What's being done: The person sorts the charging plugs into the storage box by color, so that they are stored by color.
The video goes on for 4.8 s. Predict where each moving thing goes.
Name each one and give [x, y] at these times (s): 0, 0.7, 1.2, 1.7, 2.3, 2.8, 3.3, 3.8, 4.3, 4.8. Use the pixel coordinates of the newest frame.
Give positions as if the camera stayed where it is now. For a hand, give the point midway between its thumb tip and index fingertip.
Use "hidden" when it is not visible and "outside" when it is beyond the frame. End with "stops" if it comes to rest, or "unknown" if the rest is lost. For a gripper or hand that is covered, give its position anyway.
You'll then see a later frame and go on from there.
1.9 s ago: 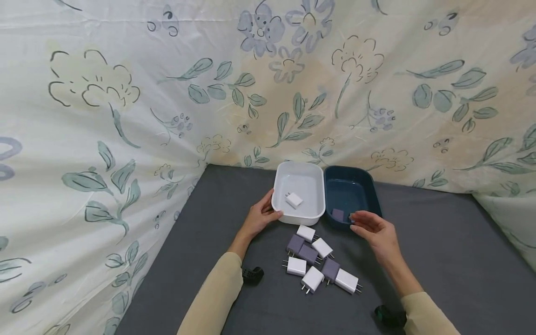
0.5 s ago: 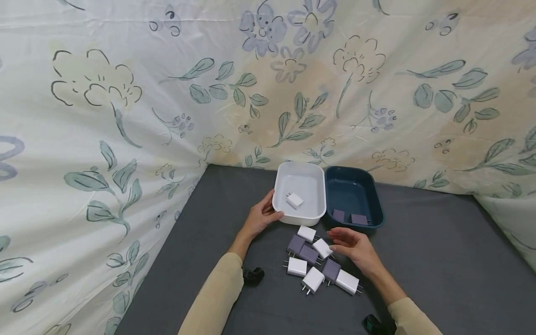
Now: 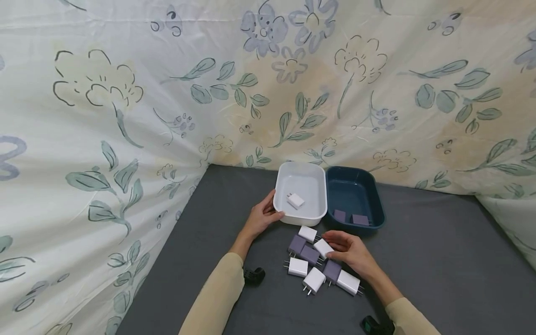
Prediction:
white charging plug: [323, 248] [324, 248] [324, 247] [325, 246] [325, 245] [325, 240] [321, 233] [321, 223] [318, 215] [322, 245]
right hand: [327, 245] [325, 248] [324, 248] [326, 245] [327, 243] [328, 238] [325, 231] [324, 222] [321, 213] [320, 208]

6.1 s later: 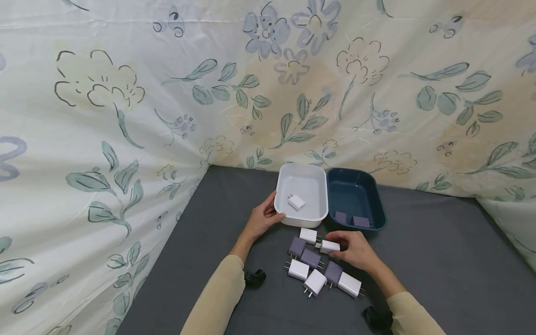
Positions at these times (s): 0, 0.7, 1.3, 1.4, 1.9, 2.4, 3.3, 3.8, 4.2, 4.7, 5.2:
white charging plug: [330, 248] [331, 242] [328, 235] [327, 234] [324, 225] [322, 214] [287, 208] stops
right hand: [330, 248] [332, 244] [329, 236] [329, 235] [325, 225] [324, 213] [323, 207] [323, 216] [321, 222] [319, 231] [317, 233]

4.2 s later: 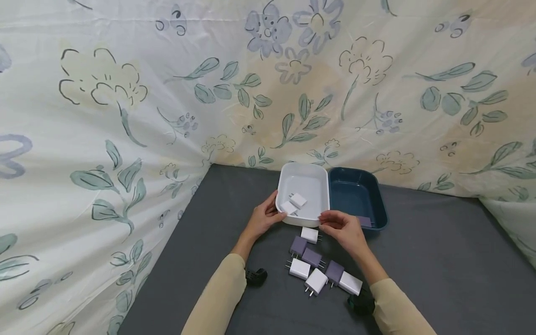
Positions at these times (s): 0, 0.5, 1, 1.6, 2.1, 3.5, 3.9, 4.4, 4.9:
white charging plug: [310, 234] [310, 234] [310, 234] [310, 234] [309, 234] [309, 233] [310, 231] [310, 223] [314, 212]
right hand: [322, 222] [320, 231] [318, 233] [316, 236] [317, 236] [317, 233] [318, 232] [319, 224] [324, 213]

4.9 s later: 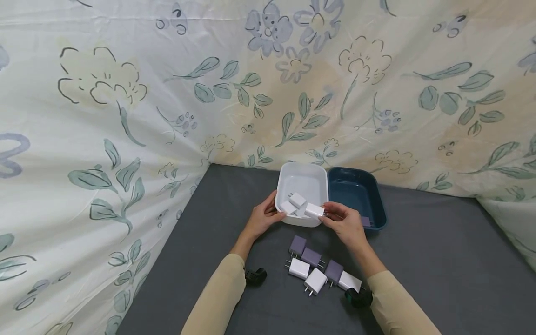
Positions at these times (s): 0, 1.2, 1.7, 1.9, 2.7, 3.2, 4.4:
right hand: [324, 212] [329, 208] [323, 219] [321, 226] [312, 244] [310, 250] [312, 255]

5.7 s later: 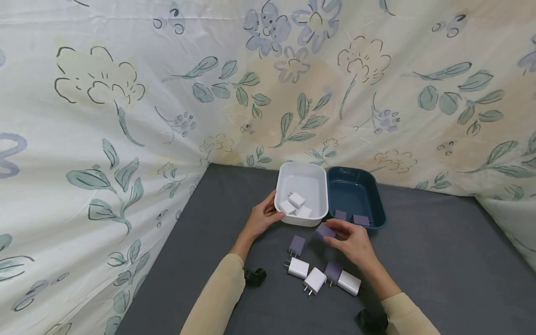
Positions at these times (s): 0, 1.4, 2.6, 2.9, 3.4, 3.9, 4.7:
purple charging plug: [325, 233] [343, 215] [352, 205] stops
right hand: [327, 231] [347, 212] [364, 199] [364, 201] [362, 210] [357, 220] [339, 245]

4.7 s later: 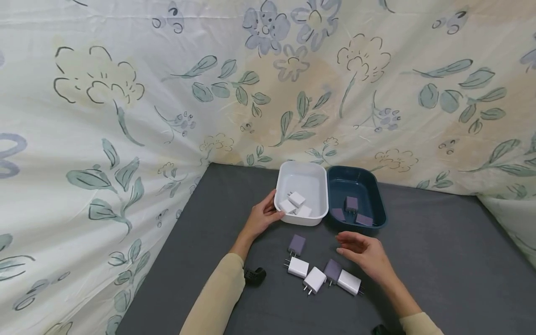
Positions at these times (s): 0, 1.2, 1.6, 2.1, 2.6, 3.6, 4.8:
purple charging plug: [333, 270] [333, 270] [333, 269] [333, 267] [332, 265] [340, 247] [346, 229]
right hand: [339, 244] [333, 266] [332, 269] [331, 268] [331, 263] [341, 244] [348, 226]

